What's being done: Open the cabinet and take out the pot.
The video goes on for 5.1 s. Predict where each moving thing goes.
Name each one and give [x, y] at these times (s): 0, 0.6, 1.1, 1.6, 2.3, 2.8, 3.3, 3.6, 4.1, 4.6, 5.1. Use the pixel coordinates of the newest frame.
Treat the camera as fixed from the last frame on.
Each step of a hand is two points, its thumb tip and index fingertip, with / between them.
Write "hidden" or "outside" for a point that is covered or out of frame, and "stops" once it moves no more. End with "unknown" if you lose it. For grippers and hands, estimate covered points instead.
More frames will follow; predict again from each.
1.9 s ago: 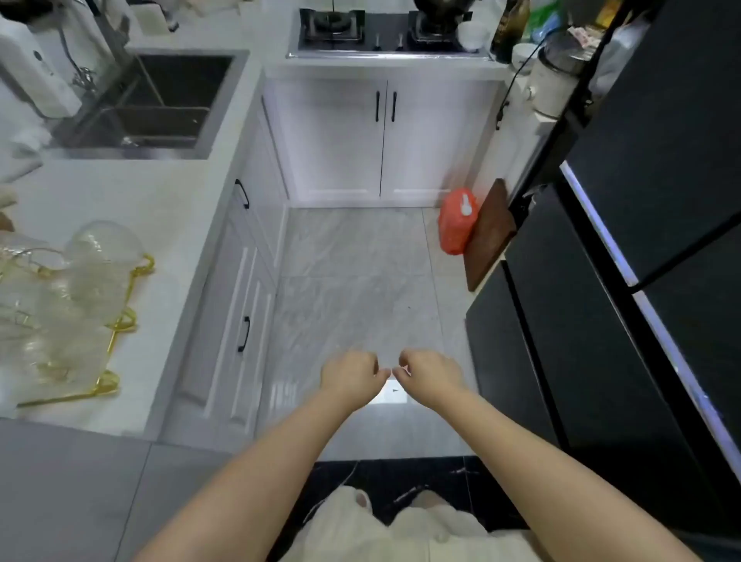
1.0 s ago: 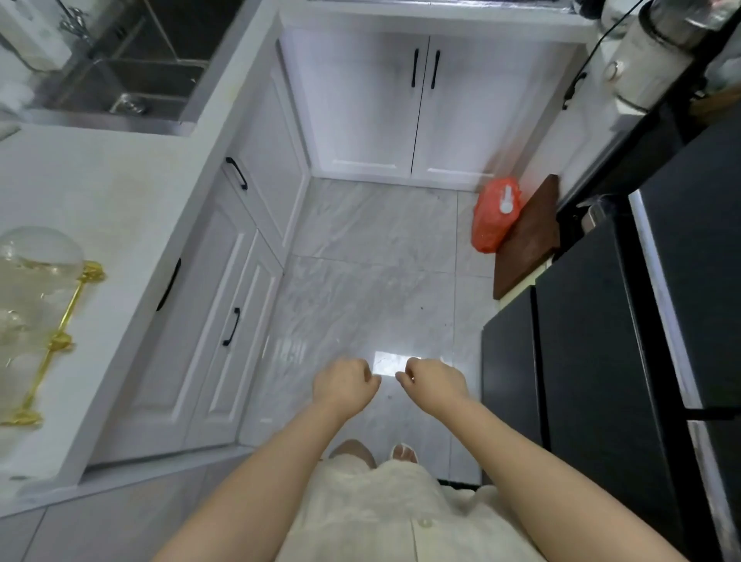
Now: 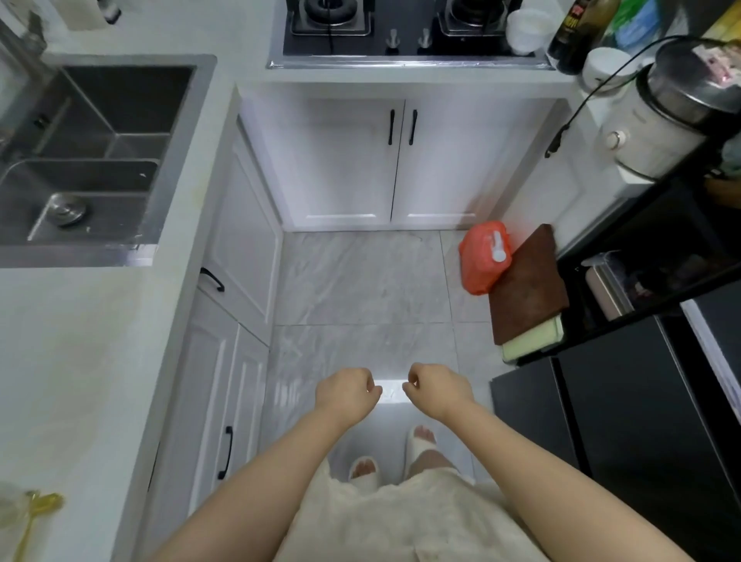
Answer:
white cabinet door with black handle: [330, 166] [330, 166] [330, 166] [330, 166] [330, 166] [330, 166] [330, 166] [331, 163] [337, 158] [334, 159] [307, 161]
left hand: [374, 382]/[368, 386] [384, 299]/[379, 308] [375, 255]/[371, 264] [352, 208]/[349, 217] [376, 162]/[374, 172] [374, 135]/[372, 142] [386, 126]/[383, 120] [388, 127]/[390, 123] [387, 133]/[392, 135] [377, 134]/[373, 133] [363, 148]/[352, 142]
right hand: [409, 377]/[413, 378] [416, 292]/[415, 295] [409, 247]/[411, 247] [384, 203]/[388, 205] [401, 159]/[405, 164] [397, 136]/[400, 138] [388, 124]/[395, 121] [392, 126]/[392, 125] [393, 127]/[396, 126] [390, 128]/[392, 120] [380, 154]/[375, 154]

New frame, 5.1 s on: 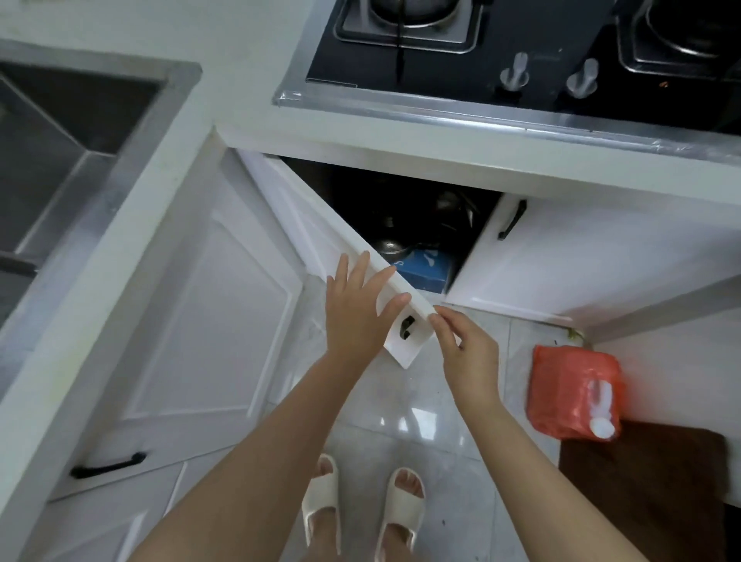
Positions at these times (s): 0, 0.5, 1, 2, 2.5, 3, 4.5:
white cabinet door with black handle: [324, 246] [261, 262] [214, 278] [203, 305] stops
left hand: [405, 293]/[390, 267] [280, 350]/[272, 318] [172, 351]/[115, 289] [300, 330]/[284, 312] [354, 299]/[343, 299] [347, 264]/[337, 263] [370, 237]/[362, 227]
right hand: [434, 316]/[426, 307] [272, 404]/[271, 387] [173, 417]/[169, 380] [324, 339]/[328, 323] [383, 309]/[389, 300] [383, 276]/[392, 272] [385, 252]/[412, 239]

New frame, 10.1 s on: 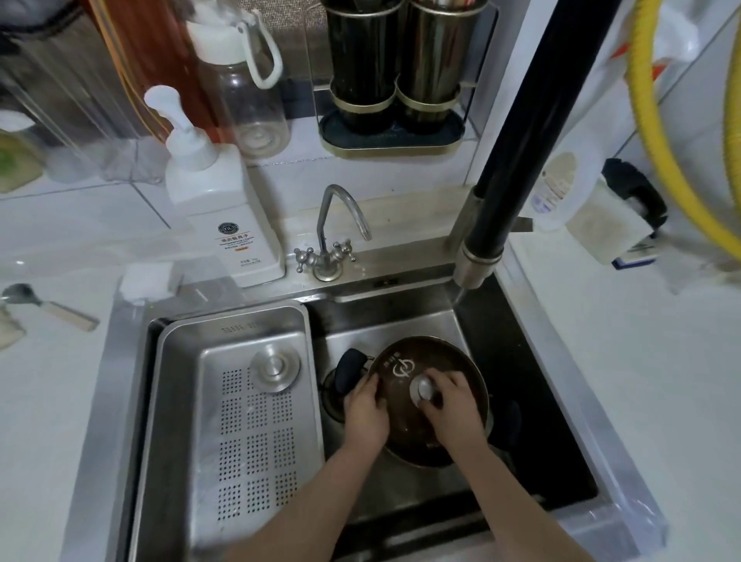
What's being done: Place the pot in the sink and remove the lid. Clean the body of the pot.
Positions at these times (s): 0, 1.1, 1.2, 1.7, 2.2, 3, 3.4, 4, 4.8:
steel pot with two black handles: [423, 406] [422, 407] [422, 407] [422, 407] [422, 407] [426, 403] [425, 400] [439, 405] [488, 367]
brown glass pot lid with metal knob: [423, 395] [263, 430] [264, 430] [274, 432] [267, 437] [250, 451] stops
left hand: [378, 399]/[381, 370] [236, 493]/[212, 434] [237, 489]/[213, 432] [251, 482]/[231, 431] [238, 456]/[215, 415] [404, 414]/[376, 386] [378, 369]/[338, 350] [369, 321]/[353, 307] [374, 288]/[380, 323]
right hand: [421, 397]/[424, 369] [218, 457]/[215, 417] [220, 455]/[216, 415] [227, 454]/[222, 416] [281, 425]/[272, 392] [454, 424]/[455, 386] [460, 385]/[450, 349] [475, 365]/[468, 342] [532, 231]/[532, 234]

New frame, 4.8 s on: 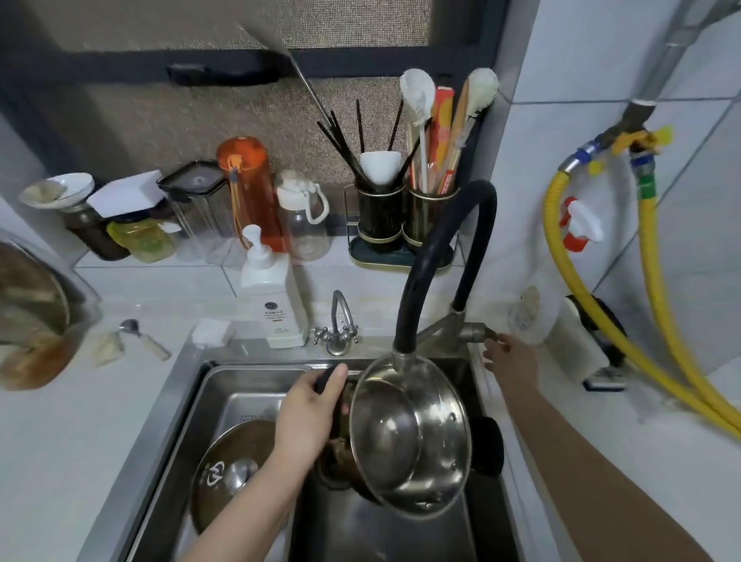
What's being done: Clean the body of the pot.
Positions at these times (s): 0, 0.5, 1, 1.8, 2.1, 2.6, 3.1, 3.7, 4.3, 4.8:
steel pot with two black handles: [410, 435] [408, 423] [398, 425] [314, 448] [299, 430] [346, 429] [394, 466] [373, 458] [368, 454] [351, 469]
left hand: [342, 362]/[344, 387] [326, 364]/[337, 396] [315, 368]/[324, 404] [225, 402]/[231, 421] [215, 406]/[216, 416] [249, 400]/[254, 402] [310, 392]/[317, 392] [289, 404]/[292, 405] [288, 394]/[291, 399] [281, 389]/[276, 398]
right hand: [488, 342]/[493, 345] [501, 340]/[490, 345] [498, 345]/[485, 345] [389, 406]/[409, 393] [381, 376]/[387, 378] [435, 406]/[447, 397] [497, 490]/[489, 484] [470, 481]/[474, 465] [463, 479]/[465, 469] [455, 490]/[449, 485]

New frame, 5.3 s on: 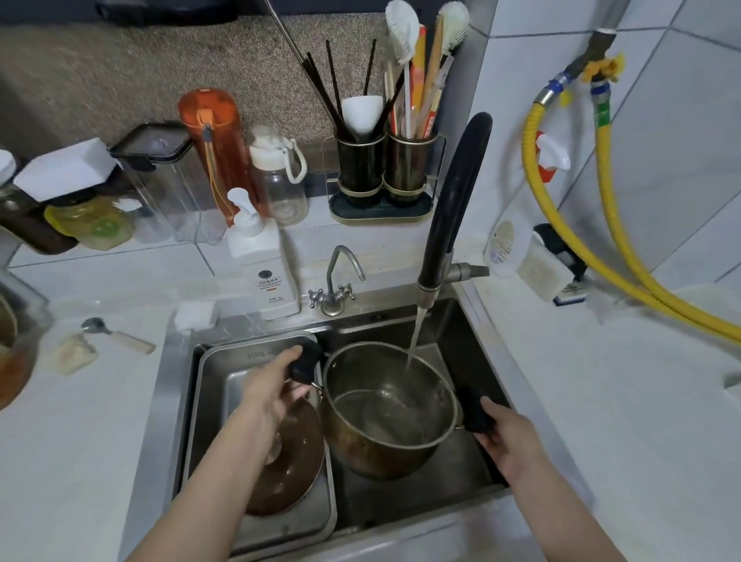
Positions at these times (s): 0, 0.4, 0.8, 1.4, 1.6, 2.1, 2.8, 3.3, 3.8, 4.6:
steel pot with two black handles: [388, 406] [404, 411] [409, 393] [406, 381] [408, 379] [427, 363] [391, 366] [426, 357] [438, 361] [421, 367]
left hand: [304, 350]/[299, 357] [314, 367]/[314, 372] [315, 367]/[316, 372] [315, 364]/[316, 359] [323, 368]/[321, 359] [347, 376]/[334, 358] [304, 389]/[293, 364] [340, 374]/[333, 350] [347, 384]/[337, 372] [334, 372]/[323, 359]
right hand: [476, 401]/[471, 399] [494, 400]/[492, 403] [493, 393]/[491, 385] [492, 378]/[494, 368] [493, 389]/[494, 369] [514, 390]/[520, 365] [473, 399]/[482, 375] [509, 406]/[517, 389] [518, 420]/[523, 406] [504, 394]/[514, 380]

